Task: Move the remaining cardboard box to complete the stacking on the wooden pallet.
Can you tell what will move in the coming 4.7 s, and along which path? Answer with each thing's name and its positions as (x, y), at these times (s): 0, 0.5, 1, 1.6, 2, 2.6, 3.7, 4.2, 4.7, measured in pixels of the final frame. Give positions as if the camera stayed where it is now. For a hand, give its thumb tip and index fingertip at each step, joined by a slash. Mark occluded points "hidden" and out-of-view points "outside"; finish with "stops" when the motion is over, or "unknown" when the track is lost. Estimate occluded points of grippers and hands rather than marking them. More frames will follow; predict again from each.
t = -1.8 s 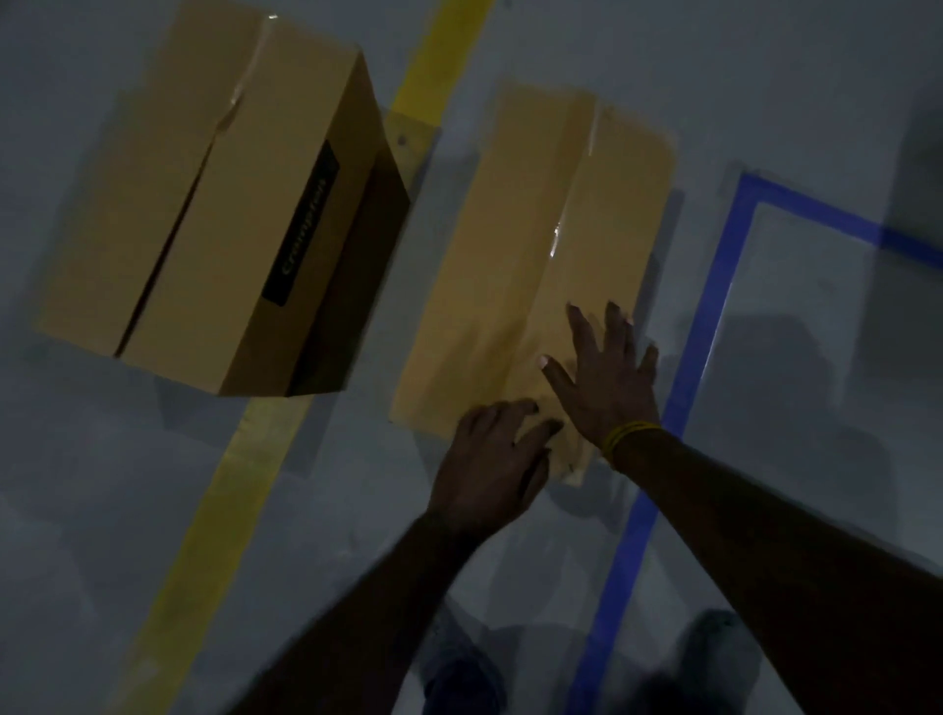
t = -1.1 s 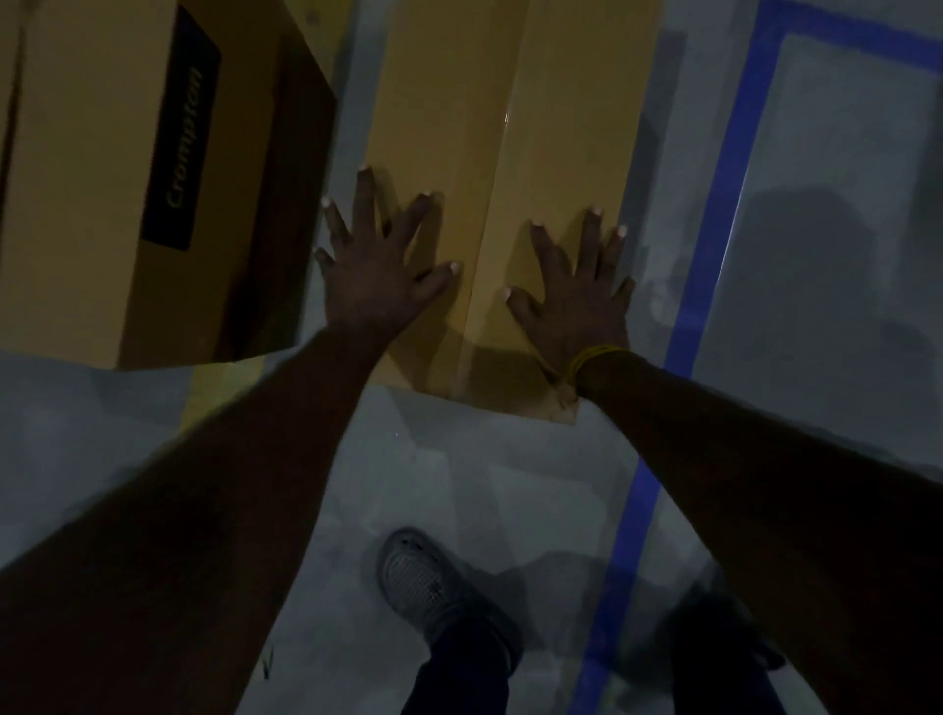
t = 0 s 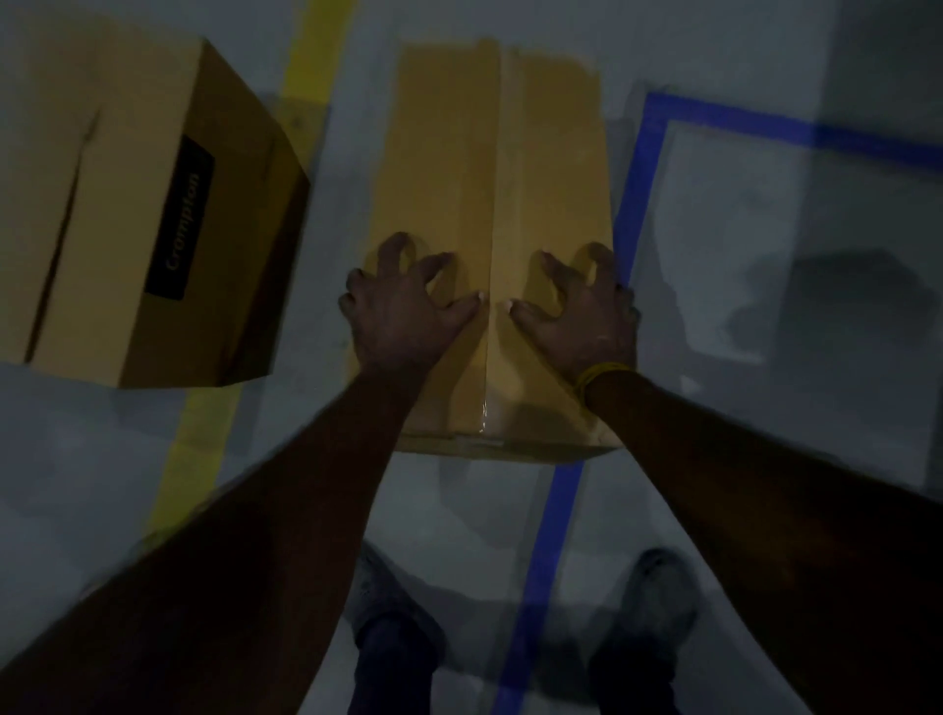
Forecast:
taped brown cardboard box: (491, 251) (666, 268) outside outside outside outside outside outside outside
left hand: (478, 294)/(439, 254) (708, 359)/(635, 298) outside outside unknown
right hand: (511, 300)/(549, 250) (748, 361)/(784, 284) outside outside unknown

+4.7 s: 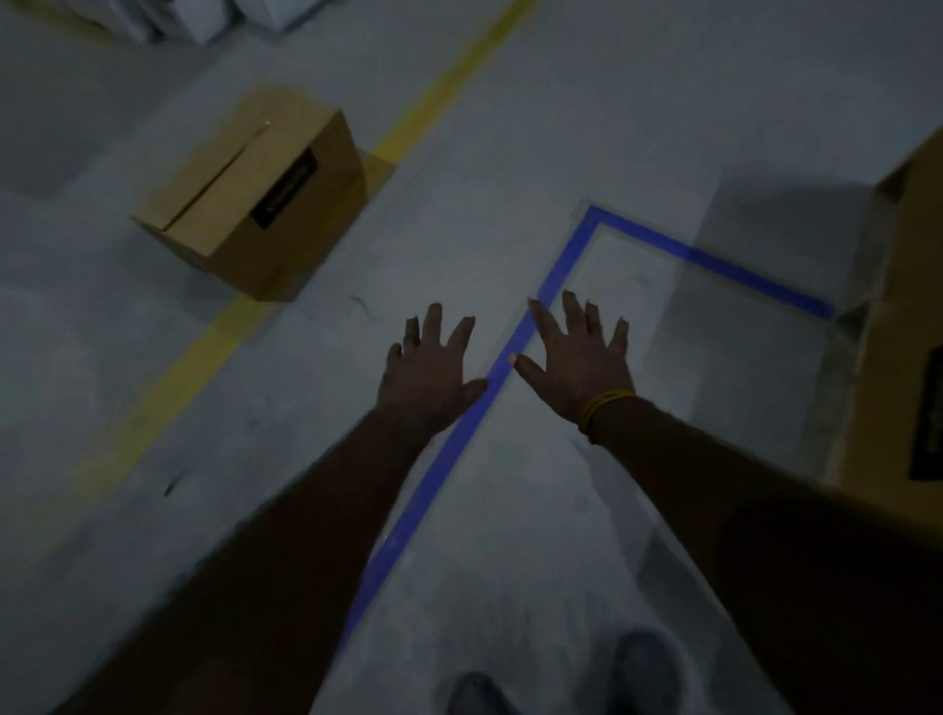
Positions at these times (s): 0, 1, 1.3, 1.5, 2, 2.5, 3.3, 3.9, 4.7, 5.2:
brown cardboard box with partly open seam: (258, 192) (258, 192) (258, 192) (258, 192) (270, 188) (305, 193) (500, 220) (604, 256) outside outside
left hand: (483, 376)/(463, 307) (270, 199)/(257, 172) (224, 179)/(218, 155) (208, 179)/(204, 156) (208, 183)/(198, 159) (245, 180)/(229, 163) (471, 211)/(455, 191) (582, 278)/(556, 243) outside outside
right hand: (512, 351)/(537, 292) (305, 189)/(330, 160) (242, 186)/(271, 165) (218, 185)/(245, 166) (226, 206)/(251, 182) (266, 189)/(301, 177) (503, 219)/(546, 200) (626, 281)/(685, 253) outside outside

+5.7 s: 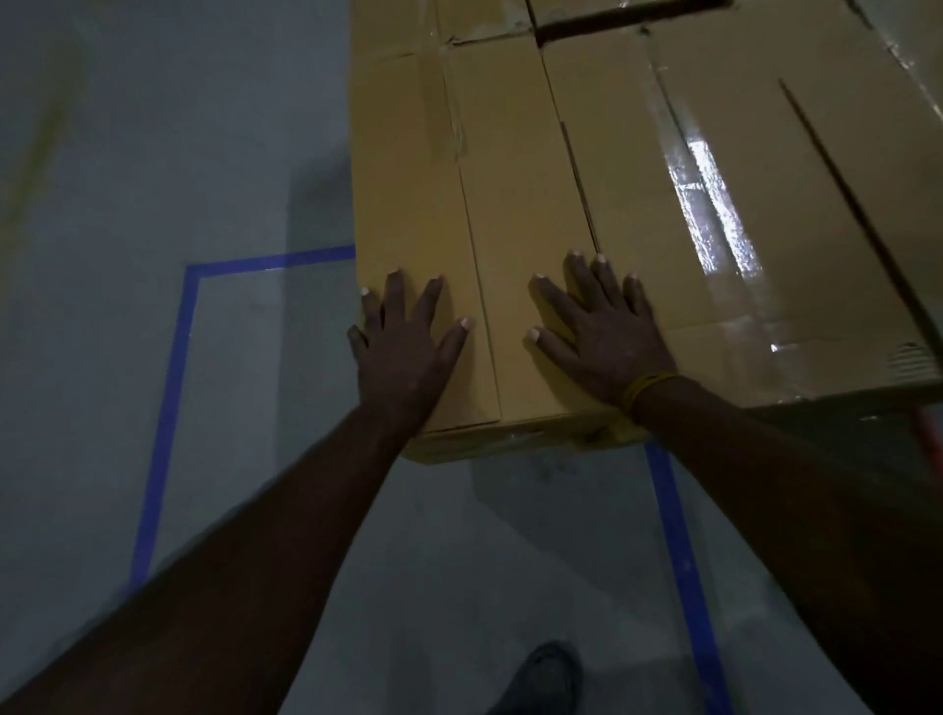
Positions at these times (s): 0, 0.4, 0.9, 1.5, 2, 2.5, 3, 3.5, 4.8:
brown cardboard box with partly open seam: (471, 229) (475, 234) (471, 231) (461, 236) (449, 271) (446, 250) stops
left hand: (463, 320)/(434, 277) (475, 432)/(448, 364) (460, 424)/(449, 351) (456, 418)/(447, 347) (575, 419)/(568, 347) (643, 532)/(630, 466) (625, 509)/(634, 452) (648, 497)/(650, 444) (818, 383)/(789, 319)
right hand: (534, 328)/(543, 272) (519, 410)/(532, 331) (500, 417)/(513, 332) (629, 438)/(637, 358) (621, 398)/(620, 334) (642, 510)/(644, 449) (664, 506)/(671, 442) (682, 492)/(679, 431) (900, 372)/(922, 288)

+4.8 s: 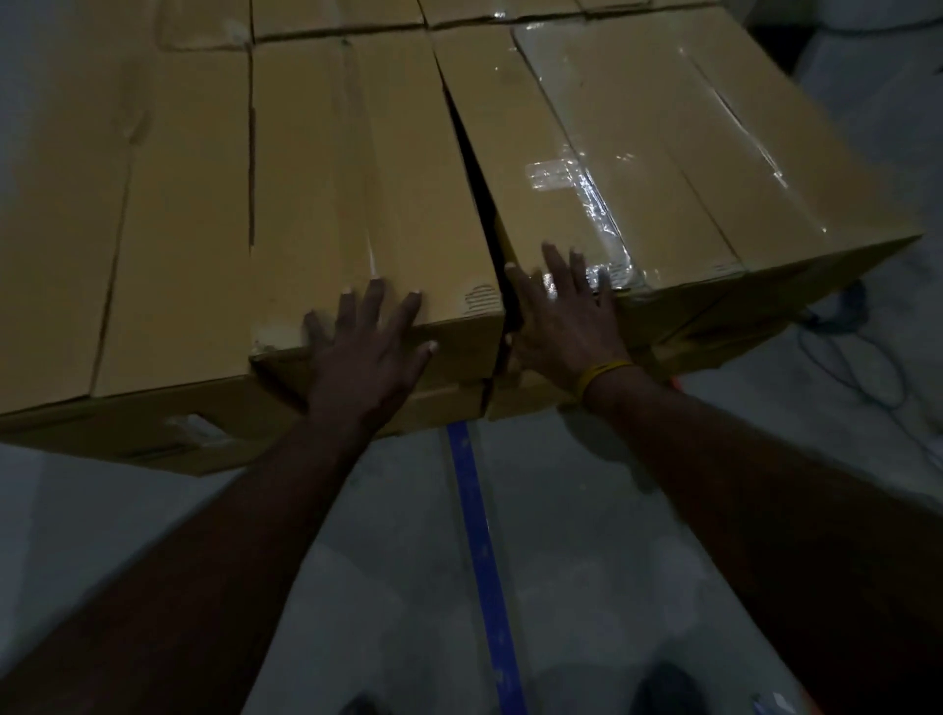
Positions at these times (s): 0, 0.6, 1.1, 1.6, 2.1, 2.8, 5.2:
brown cardboard box with wide shiny tape: (575, 170) (603, 188) (596, 193) (596, 193) (596, 193) (603, 150) (563, 162)
left hand: (429, 341)/(411, 288) (538, 306)/(529, 264) (571, 420)/(559, 358) (574, 430)/(531, 387) (580, 405)/(562, 362) (579, 234)/(534, 211) (488, 58)/(458, 22)
right hand: (514, 331)/(514, 258) (619, 304)/(627, 252) (619, 421)/(630, 357) (587, 434)/(601, 373) (612, 413)/(599, 370) (614, 233)/(626, 192) (508, 68)/(511, 19)

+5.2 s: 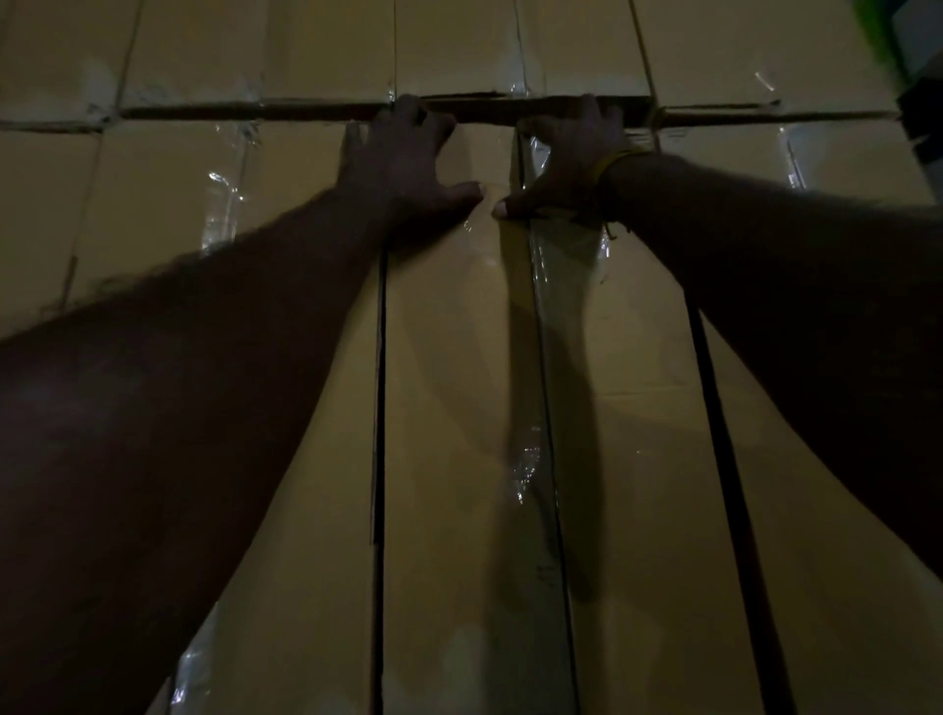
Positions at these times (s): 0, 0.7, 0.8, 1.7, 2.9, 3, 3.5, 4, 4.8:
brown cardboard box with narrow taped seam: (840, 383) (840, 383) (840, 383) (818, 396) (835, 426) (827, 426) (824, 425) (829, 396) (870, 421)
left hand: (478, 187)/(443, 113) (466, 213)/(437, 155) (465, 229)/(434, 175) (845, 524)/(756, 449) (873, 570)/(836, 489) (858, 535)/(822, 458) (757, 253)/(732, 195) (722, 176)/(685, 123) (729, 298)/(699, 239)
right hand: (504, 214)/(530, 119) (509, 239)/(530, 178) (520, 260)/(536, 201) outside outside outside (814, 243)/(843, 174) (776, 189)/(812, 122) (842, 315)/(870, 237)

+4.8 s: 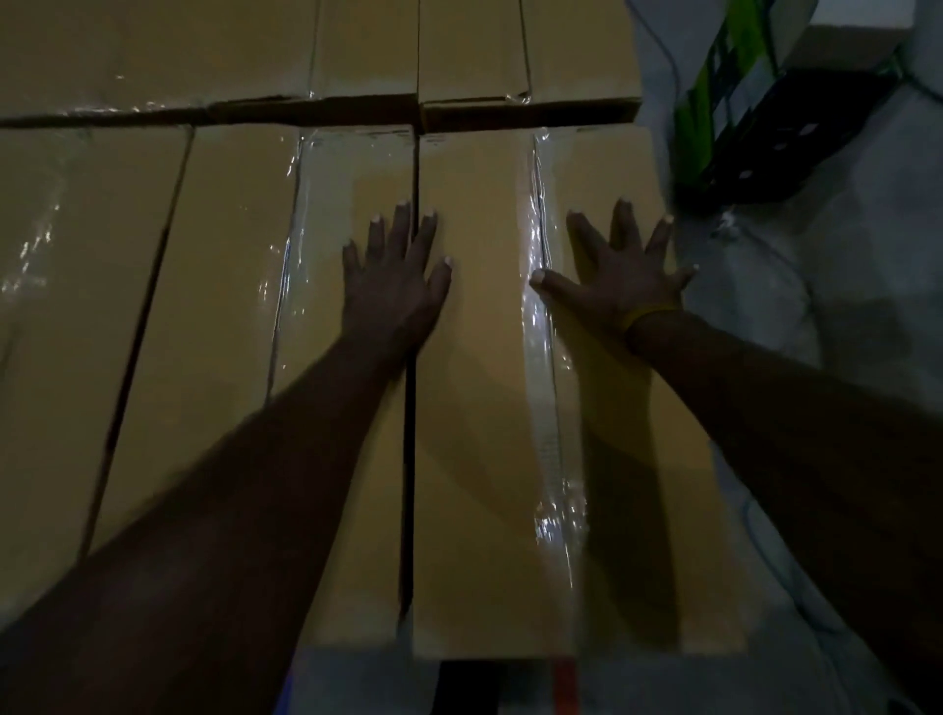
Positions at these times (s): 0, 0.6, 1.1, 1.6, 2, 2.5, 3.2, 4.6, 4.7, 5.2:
brown cardboard box with narrow taped seam: (553, 369) (544, 412) (536, 525) (531, 530) outside outside outside hidden hidden hidden
left hand: (444, 262)/(425, 213) (458, 506)/(419, 440) (487, 666)/(446, 549) (479, 650)/(438, 537) outside/(294, 695) unknown
right hand: (537, 276)/(581, 209) (559, 415)/(608, 328) (530, 707)/(529, 527) (519, 669)/(494, 516) outside/(358, 672) unknown

